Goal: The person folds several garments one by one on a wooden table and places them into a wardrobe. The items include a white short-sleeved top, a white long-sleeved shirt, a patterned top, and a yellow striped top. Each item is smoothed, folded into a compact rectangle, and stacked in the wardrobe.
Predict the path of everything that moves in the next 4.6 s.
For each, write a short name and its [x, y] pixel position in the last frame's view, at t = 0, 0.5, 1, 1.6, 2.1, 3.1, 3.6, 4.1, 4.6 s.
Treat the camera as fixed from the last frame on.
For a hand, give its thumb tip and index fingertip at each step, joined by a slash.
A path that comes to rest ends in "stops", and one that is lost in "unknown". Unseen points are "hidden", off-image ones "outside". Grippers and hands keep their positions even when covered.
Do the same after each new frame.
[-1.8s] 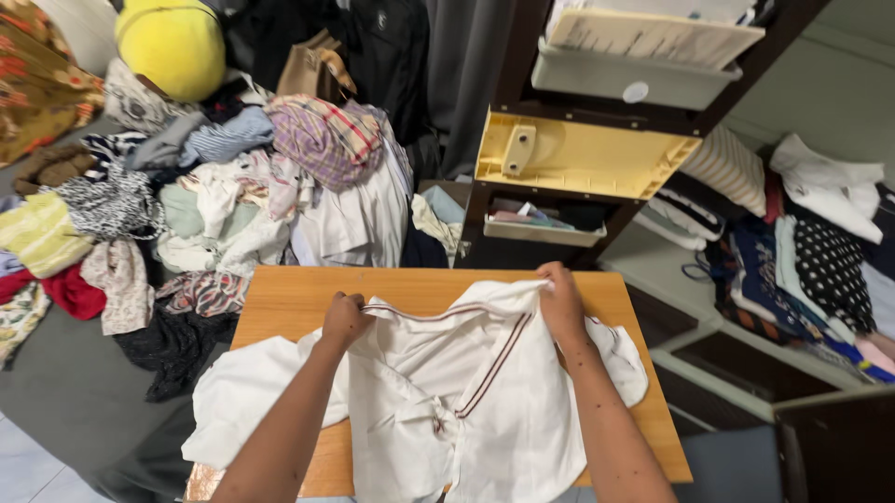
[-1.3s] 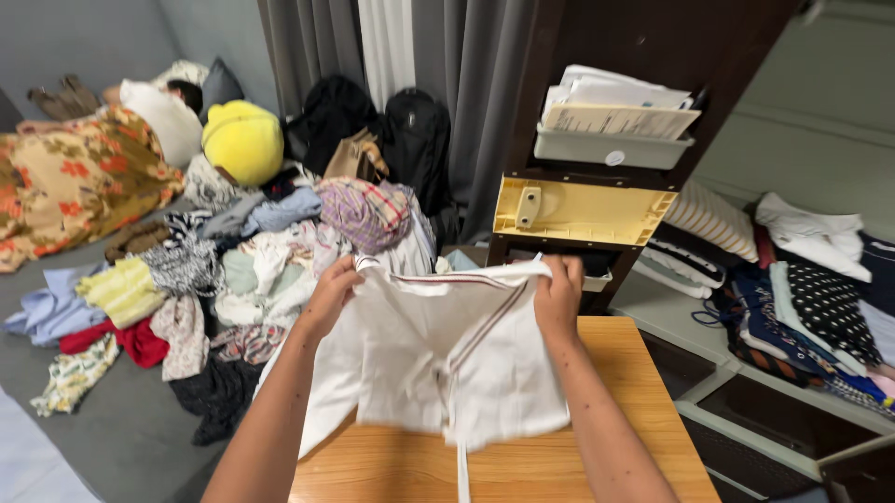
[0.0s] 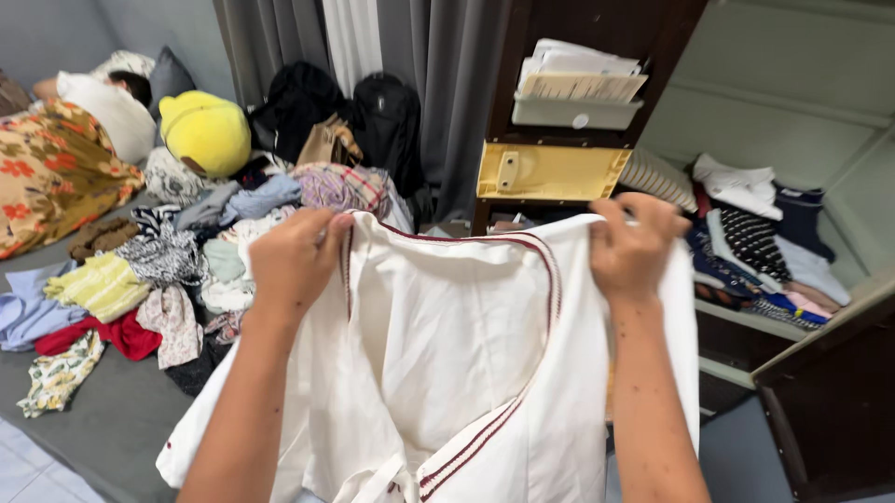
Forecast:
white shirt with red trim: [454, 356] [455, 351] [462, 353] [467, 351] [457, 345] [453, 346] [440, 358] stops
left hand: [346, 219]/[332, 227] [400, 302]/[393, 293] [482, 385]/[465, 371] [484, 347]/[478, 347] [375, 374]/[361, 354] [294, 398]/[279, 406] [238, 346]/[248, 354] [238, 341]/[242, 333] [263, 320]/[271, 315]
right hand: [594, 216]/[596, 211] [479, 303]/[482, 294] [486, 301]/[490, 301] [488, 280]/[497, 285] [467, 329]/[463, 304] [408, 423]/[420, 401] [425, 433]/[423, 428] [395, 471]/[401, 447] [491, 441]/[499, 449]

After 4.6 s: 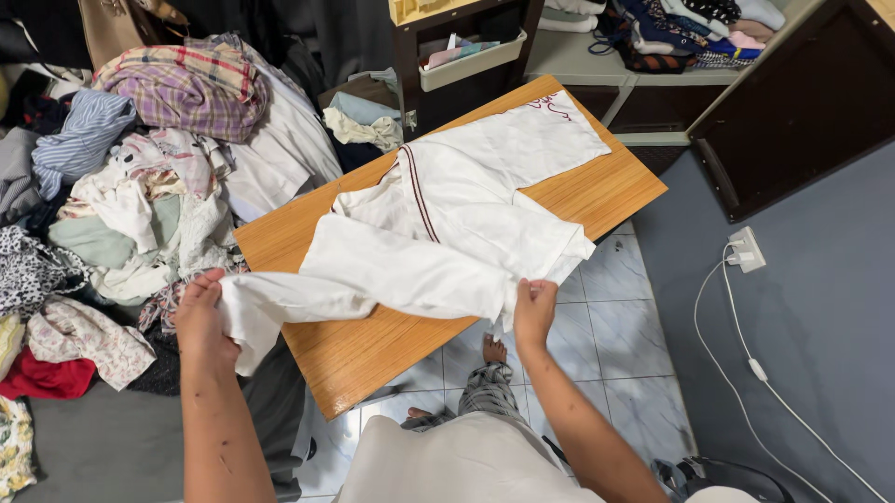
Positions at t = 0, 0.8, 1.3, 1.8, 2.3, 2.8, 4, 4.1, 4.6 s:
white shirt with red trim: [434, 235] [422, 233] [439, 225] [476, 188] [481, 201] [435, 240] [456, 212] stops
left hand: [215, 284]/[220, 274] [180, 318]/[176, 311] [177, 199]/[180, 185] [443, 37]/[428, 22] [387, 210]/[378, 202] [349, 307]/[344, 311] [407, 117]/[402, 114] [425, 116]/[415, 105] [389, 217]/[369, 213]
right hand: [519, 281]/[527, 284] [448, 322]/[446, 304] [477, 313]/[468, 303] [549, 262]/[551, 246] [539, 253]/[543, 240] [508, 213]/[504, 192] [484, 138]/[488, 117] [496, 133]/[507, 113] [469, 156]/[507, 142]

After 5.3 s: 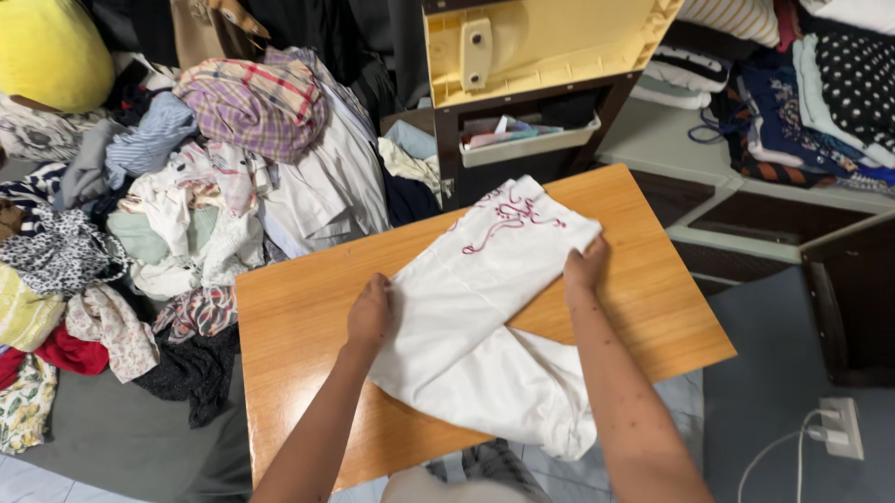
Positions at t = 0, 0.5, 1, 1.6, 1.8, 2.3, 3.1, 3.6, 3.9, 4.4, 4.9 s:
white shirt with red trim: [473, 314] [472, 313] [468, 322] [482, 308] [483, 302] [490, 290] [485, 289] [458, 321] [448, 343] [437, 377] [441, 357]
left hand: [390, 292]/[384, 283] [447, 344]/[439, 305] [518, 461]/[542, 409] [494, 305]/[481, 294] [479, 299]/[464, 292] [486, 251]/[479, 225] [457, 330]/[483, 313] [414, 412]/[442, 370] [393, 492]/[431, 426] outside/[441, 468] [422, 452]/[452, 419]
right hand: [575, 248]/[593, 231] [475, 309]/[482, 275] [564, 377]/[597, 349] [578, 288]/[563, 289] [561, 282]/[546, 288] [509, 295]/[519, 260] [495, 305]/[499, 268] [482, 374]/[449, 345] [478, 399]/[439, 371] [499, 462]/[442, 422] [488, 424]/[459, 395]

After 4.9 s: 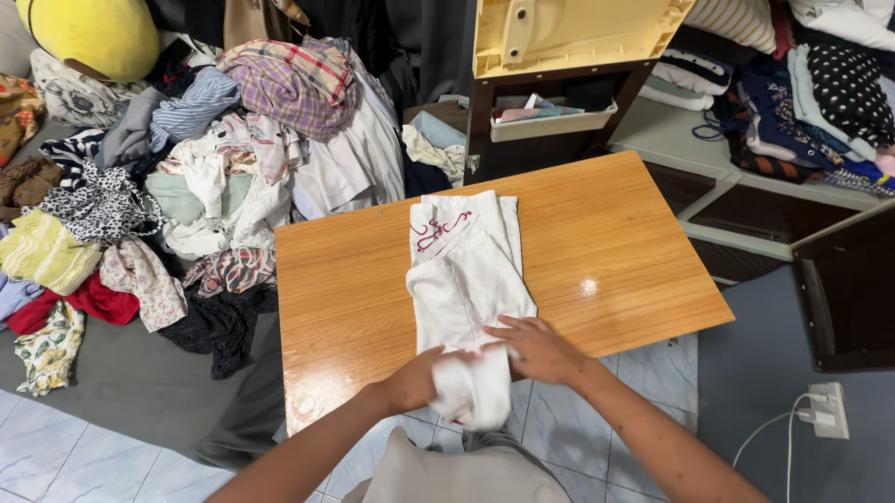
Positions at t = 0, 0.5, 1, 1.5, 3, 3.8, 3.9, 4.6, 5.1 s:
white shirt with red trim: [468, 300] [463, 288] [463, 280] [476, 274] [471, 266] [472, 278] [474, 283] [468, 310] [552, 317]
left hand: [446, 386]/[475, 358] [446, 330]/[435, 314] [433, 370]/[455, 324] [423, 246]/[437, 261] [411, 233]/[419, 249] [468, 265]/[464, 242] [468, 273]/[467, 251] [450, 304]/[428, 306] [535, 307]/[528, 284]
right hand: [510, 360]/[483, 335] [510, 324]/[500, 310] [530, 330]/[493, 304] [521, 242]/[512, 248] [493, 209]/[485, 221] [481, 256]/[481, 230] [478, 269]/[483, 244] [481, 314]/[526, 301] [577, 317]/[556, 313]

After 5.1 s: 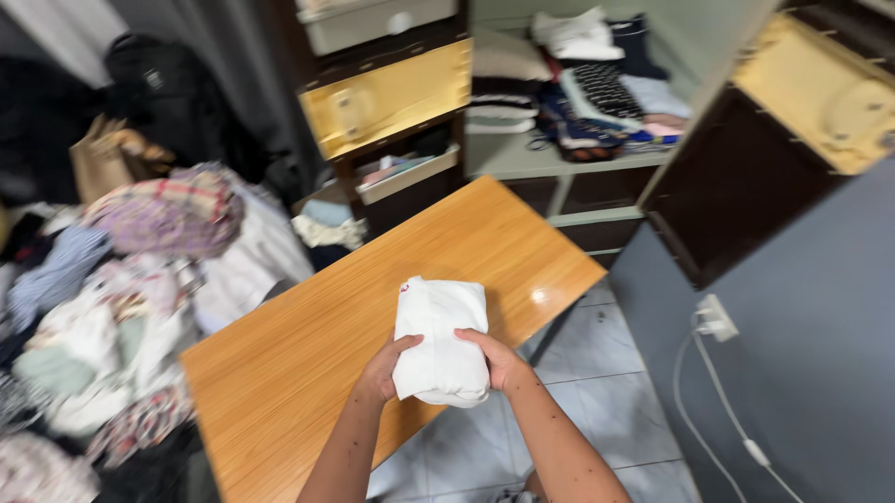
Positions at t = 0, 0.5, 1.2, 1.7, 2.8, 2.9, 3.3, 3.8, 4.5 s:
white shirt with red trim: [442, 341] [602, 244] [650, 129] [659, 77] [665, 5] [667, 7] [661, 20] [660, 16] [694, 7]
left hand: [420, 338]/[415, 322] [559, 245]/[561, 248] [615, 133]/[611, 130] [630, 69]/[628, 81] [643, 12]/[620, 24] [642, 19]/[617, 19] [644, 25]/[640, 14] [645, 19]/[635, 2] [560, 113]/[545, 100]
right hand: [458, 332]/[448, 337] [606, 242]/[585, 249] [653, 132]/[631, 147] [659, 88]/[643, 104] [678, 13]/[686, 9] [677, 13]/outside [646, 27]/[648, 16] [659, 23]/[668, 17] [583, 98]/[588, 80]

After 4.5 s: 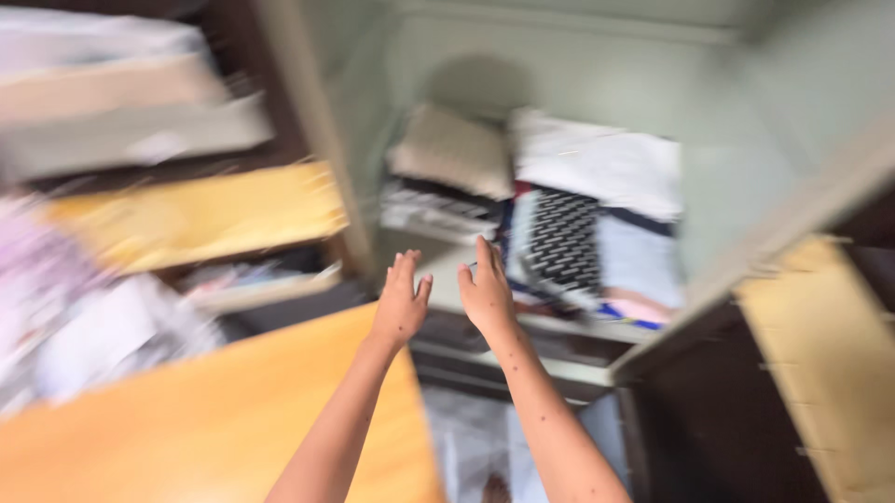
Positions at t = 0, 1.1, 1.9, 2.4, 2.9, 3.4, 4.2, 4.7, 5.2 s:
left hand: [429, 279]/[416, 254] outside outside outside outside outside outside outside outside
right hand: [464, 266]/[483, 237] outside outside outside outside outside outside outside outside

